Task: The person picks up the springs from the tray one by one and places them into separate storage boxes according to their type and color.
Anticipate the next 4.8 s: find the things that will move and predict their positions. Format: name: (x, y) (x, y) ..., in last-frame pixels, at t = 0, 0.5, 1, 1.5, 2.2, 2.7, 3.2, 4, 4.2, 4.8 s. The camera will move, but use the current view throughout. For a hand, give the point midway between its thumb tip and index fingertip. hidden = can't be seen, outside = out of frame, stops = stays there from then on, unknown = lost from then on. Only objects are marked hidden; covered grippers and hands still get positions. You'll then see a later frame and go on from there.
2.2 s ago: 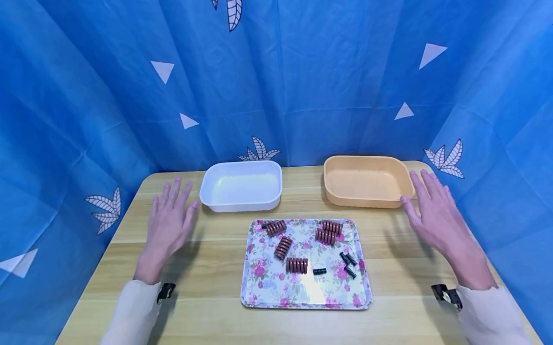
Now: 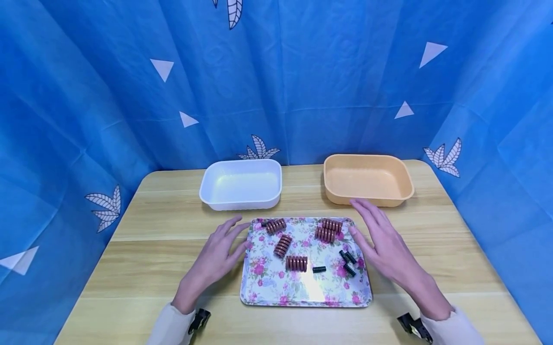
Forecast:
left hand: (246, 234) (248, 241) (249, 247) (251, 249) (250, 251) (249, 246) stops
right hand: (349, 215) (335, 219) unknown

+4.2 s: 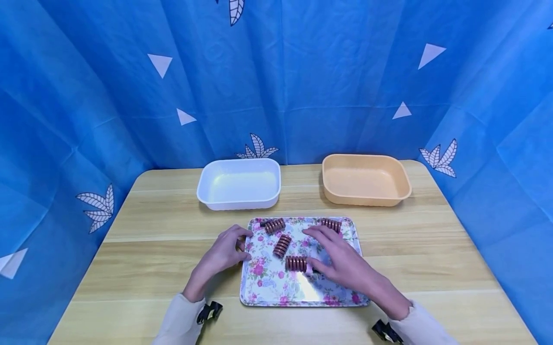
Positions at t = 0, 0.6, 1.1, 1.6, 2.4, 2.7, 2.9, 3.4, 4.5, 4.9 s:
large brown coil spring: (296, 264) (296, 264) (296, 264) (296, 264) (296, 264) (296, 263) (296, 264) (296, 264) (299, 245) (295, 230)
right hand: (301, 246) (292, 253) (290, 256) (290, 259) (289, 265) (287, 266) (288, 267) (288, 268) (289, 247) (287, 232)

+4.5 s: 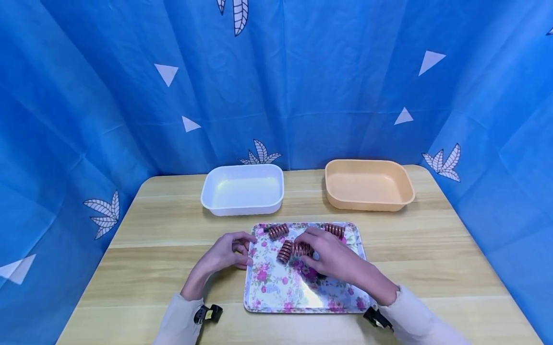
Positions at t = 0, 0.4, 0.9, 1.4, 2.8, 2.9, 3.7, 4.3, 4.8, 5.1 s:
large brown coil spring: (303, 249) (299, 235) (297, 220) (294, 212) (275, 192) (274, 190) (267, 186) (264, 188) (263, 193) (262, 196)
right hand: (293, 251) (291, 237) (288, 223) (286, 213) (267, 196) (266, 195) (257, 189) (258, 192) (257, 197) (257, 199)

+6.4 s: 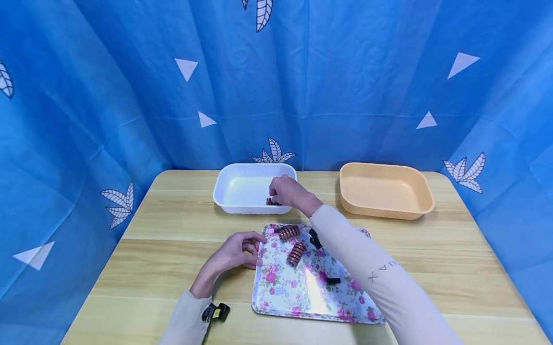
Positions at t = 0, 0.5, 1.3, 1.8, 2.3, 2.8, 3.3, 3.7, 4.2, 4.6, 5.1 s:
right hand: (266, 199) (269, 195) (273, 202) (280, 212) (288, 222) (296, 236) (300, 249) (309, 261) (317, 269) (323, 281) (326, 287)

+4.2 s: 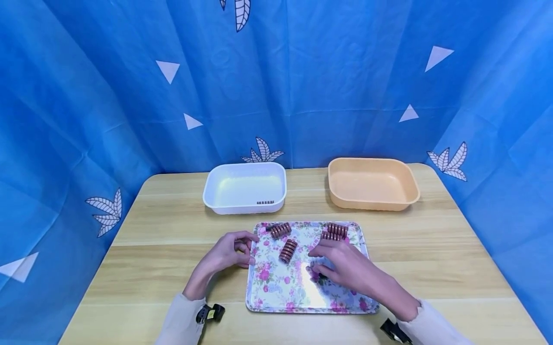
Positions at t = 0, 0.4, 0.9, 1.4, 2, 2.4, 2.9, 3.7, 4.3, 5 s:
small dark green spring: (323, 276) (323, 276) (325, 275) (325, 277) (326, 276) (328, 271) (331, 262) (338, 243) (347, 224) (360, 188)
right hand: (307, 264) (314, 275) (318, 281) (319, 281) (319, 281) (323, 276) (325, 267) (334, 246) (343, 227) (358, 192)

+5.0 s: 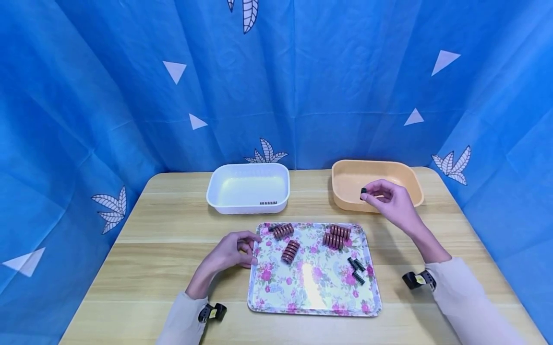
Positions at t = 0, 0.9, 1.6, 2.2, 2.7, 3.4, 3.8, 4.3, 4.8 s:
small dark green spring: (364, 191) (358, 180) (353, 191) (353, 197) (352, 197) (347, 200) hidden hidden hidden
right hand: (361, 194) (355, 183) (350, 194) (350, 199) (349, 198) (355, 194) (361, 190) (365, 193) (367, 198)

